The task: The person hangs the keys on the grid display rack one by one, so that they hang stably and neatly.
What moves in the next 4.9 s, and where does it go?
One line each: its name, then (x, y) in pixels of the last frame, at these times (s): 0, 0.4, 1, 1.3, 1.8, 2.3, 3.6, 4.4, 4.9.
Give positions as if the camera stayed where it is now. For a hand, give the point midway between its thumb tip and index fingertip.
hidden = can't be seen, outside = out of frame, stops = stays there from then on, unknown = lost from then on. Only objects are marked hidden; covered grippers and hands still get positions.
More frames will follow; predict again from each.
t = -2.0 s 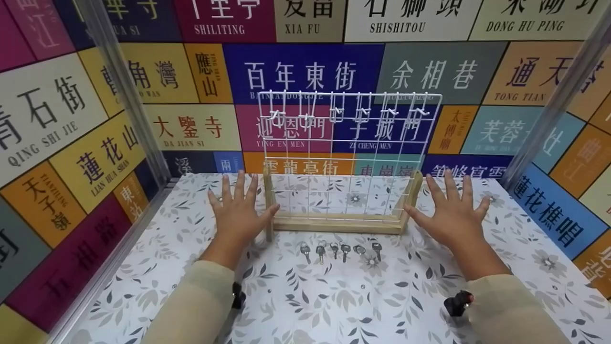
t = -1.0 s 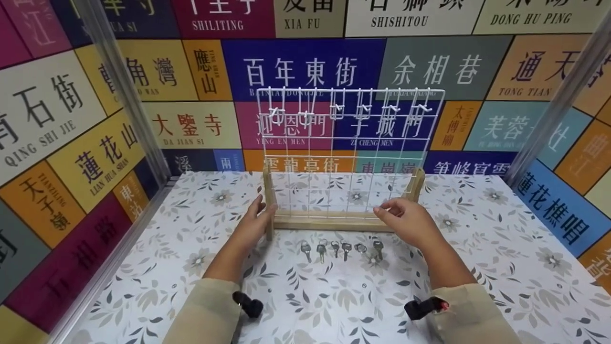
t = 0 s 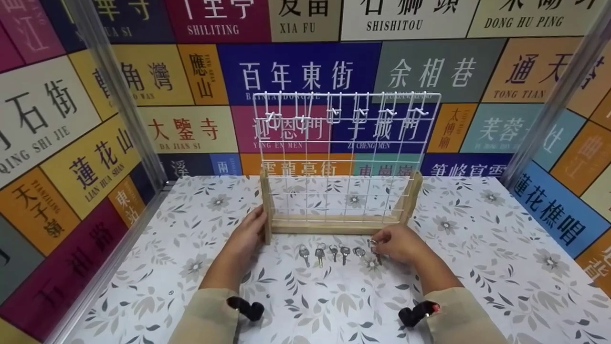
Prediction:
dark metal key with ring: (376, 251) (376, 250) (331, 214) (305, 191) (270, 151) (268, 139) (276, 127) stops
right hand: (378, 242) (380, 235) (340, 201) (315, 176) (282, 133) (278, 125) (303, 147) (356, 204) (363, 237)

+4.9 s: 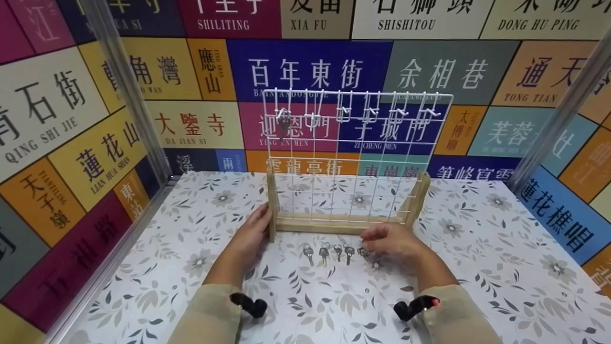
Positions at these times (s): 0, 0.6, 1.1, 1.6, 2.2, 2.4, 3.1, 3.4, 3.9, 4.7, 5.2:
round-headed metal key with ring: (364, 253) (364, 253) (361, 254) (359, 250) (361, 224) (358, 218) (328, 168) (319, 142) (315, 132) stops
right hand: (368, 237) (368, 248) (368, 246) (372, 237) (370, 215) (363, 208) (338, 156) (326, 131) (323, 121) (350, 153) (358, 186)

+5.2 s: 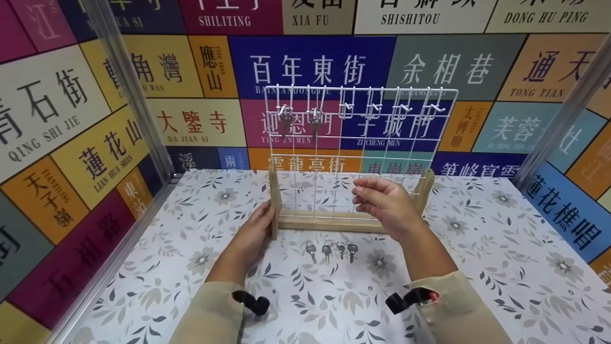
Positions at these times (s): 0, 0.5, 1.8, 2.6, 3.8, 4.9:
dark metal key with ring: (352, 250) (352, 250) (351, 251) (353, 253) (348, 214) (349, 122)
right hand: (361, 183) (359, 207) (356, 238) (354, 239) (357, 202) (362, 106)

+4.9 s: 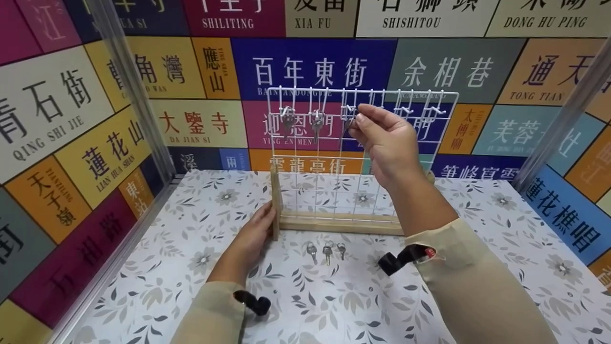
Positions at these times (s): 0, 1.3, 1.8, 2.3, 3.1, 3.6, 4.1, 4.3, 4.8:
small silver key with ring: (342, 250) (342, 250) (342, 250) (342, 250) (342, 250) (342, 251) (343, 247) (344, 237) (353, 207)
right hand: (363, 109) (363, 134) (351, 186) (349, 214) (348, 239) (347, 240) (348, 235) (351, 227) (361, 196)

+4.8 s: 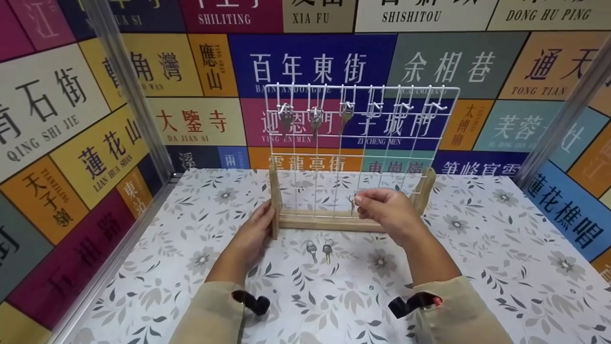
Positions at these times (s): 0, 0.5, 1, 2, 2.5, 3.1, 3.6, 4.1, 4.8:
small silver key with ring: (353, 205) (375, 150) (384, 121) (375, 117) stops
brass-tinted key with ring: (327, 250) (327, 250) (327, 250) (327, 250) (327, 250) (327, 250) (327, 250) (328, 250) (337, 231)
right hand: (361, 194) (382, 136) (392, 108) (386, 123) (361, 171) (339, 208) (336, 226) (335, 237) (342, 219)

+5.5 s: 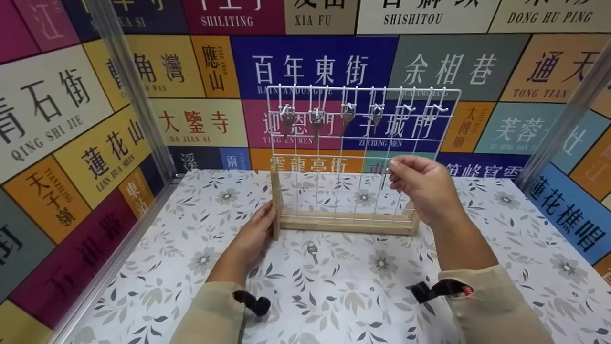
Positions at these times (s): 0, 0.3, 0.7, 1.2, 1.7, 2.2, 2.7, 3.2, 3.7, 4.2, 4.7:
brass-tinted key with ring: (389, 175) (404, 145) (415, 125) (411, 125) (401, 122) stops
right hand: (394, 160) (414, 125) (422, 107) (422, 110) (394, 150) (362, 185) (328, 208) (317, 221) (317, 237) (315, 244) (318, 242)

